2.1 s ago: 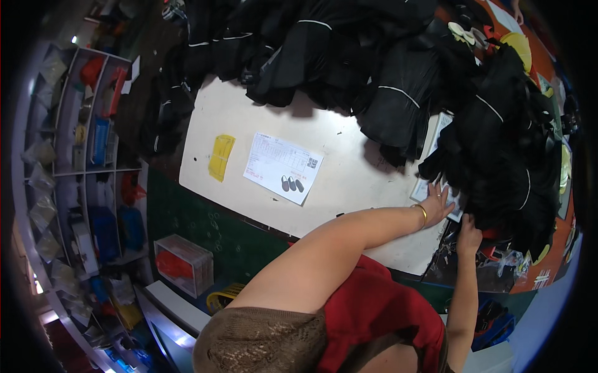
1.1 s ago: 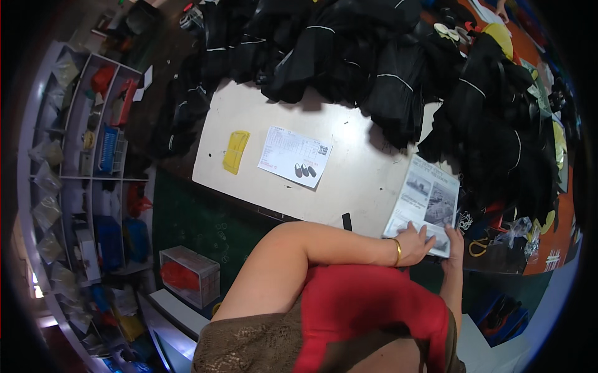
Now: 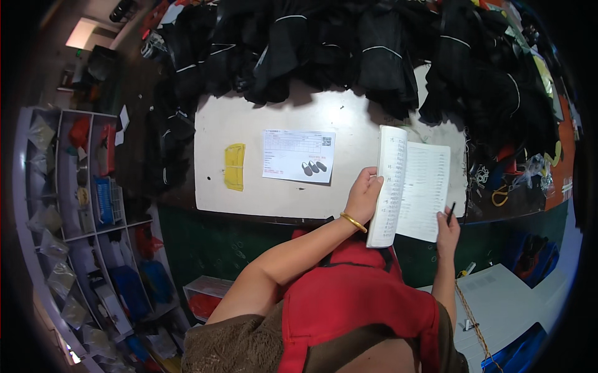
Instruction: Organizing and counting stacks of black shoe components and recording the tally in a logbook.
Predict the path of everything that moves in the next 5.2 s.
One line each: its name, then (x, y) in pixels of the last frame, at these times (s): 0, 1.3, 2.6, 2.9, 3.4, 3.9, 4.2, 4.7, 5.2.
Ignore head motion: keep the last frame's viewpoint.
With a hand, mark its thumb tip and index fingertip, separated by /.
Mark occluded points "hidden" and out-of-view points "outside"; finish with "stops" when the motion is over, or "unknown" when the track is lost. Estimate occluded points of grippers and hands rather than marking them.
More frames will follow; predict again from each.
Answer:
paper logbook: (407, 188) (400, 183) (398, 182) (398, 182) (399, 185) (391, 178) (394, 179) (389, 174) (389, 174)
printed shoe order sheet: (298, 156) (280, 145) (258, 105) (360, 119) (360, 133) (323, 128) (315, 125) (330, 127) (322, 131)
black pen: (450, 214) hidden (335, 244) (436, 243) (394, 219) (411, 225) (400, 222) (343, 249) (408, 212)
left hand: (383, 178)/(384, 172) (280, 158)/(256, 139) (244, 133)/(250, 125) (339, 141)/(341, 132) (335, 145)/(337, 140) (309, 149)/(311, 141) (295, 148)/(299, 137) (304, 143)/(304, 133) (336, 177)/(330, 156)
right hand: (439, 214)/(441, 205) (363, 234)/(361, 224) (344, 241)/(337, 232) (434, 227)/(428, 219) (395, 216)/(404, 202) (410, 223)/(431, 216) (403, 217)/(411, 204) (344, 243)/(344, 232) (403, 199)/(394, 206)

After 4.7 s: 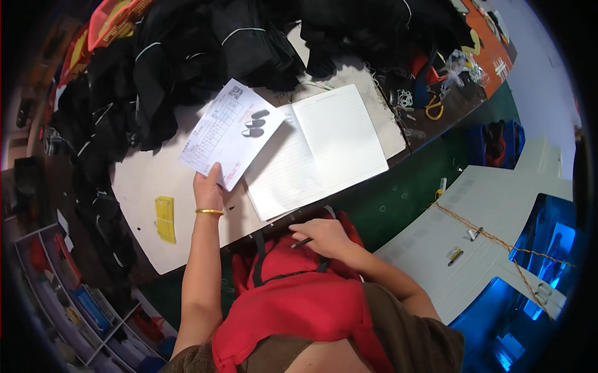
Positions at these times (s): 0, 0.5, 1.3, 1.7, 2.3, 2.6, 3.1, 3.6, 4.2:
printed shoe order sheet: (232, 133) (223, 143) (228, 140) (229, 146) (224, 149) stops
black pen: (304, 242) (344, 176) (327, 161) (320, 150) (312, 144) (303, 149) (302, 150) (306, 148) (308, 147)
left hand: (212, 162)/(210, 153) (255, 180)/(239, 163) (209, 174)/(215, 177) (271, 172)/(274, 153) (267, 173)/(271, 155) (266, 171)/(270, 155) (262, 172)/(268, 156) (266, 167)/(271, 149) (267, 167)/(271, 150)
right hand: (301, 236)/(296, 226) (332, 166)/(327, 178) (315, 149)/(312, 146) (307, 137)/(302, 139) (304, 132)/(298, 131) (284, 139)/(288, 132) (281, 140)/(287, 143) (288, 136)/(292, 142) (290, 135)/(294, 142)

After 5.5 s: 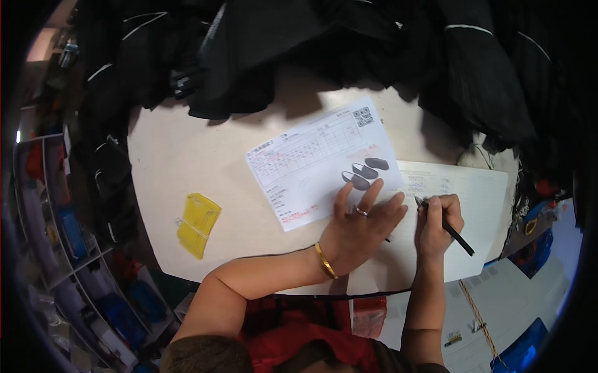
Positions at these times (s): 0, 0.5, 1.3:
black pen: (448, 229) (441, 229) (476, 229)
left hand: (382, 226)/(400, 210) (377, 224)/(395, 209) (395, 243)/(416, 224)
right hand: (434, 196)/(430, 208) (430, 197)/(427, 208) (470, 203)/(469, 206)

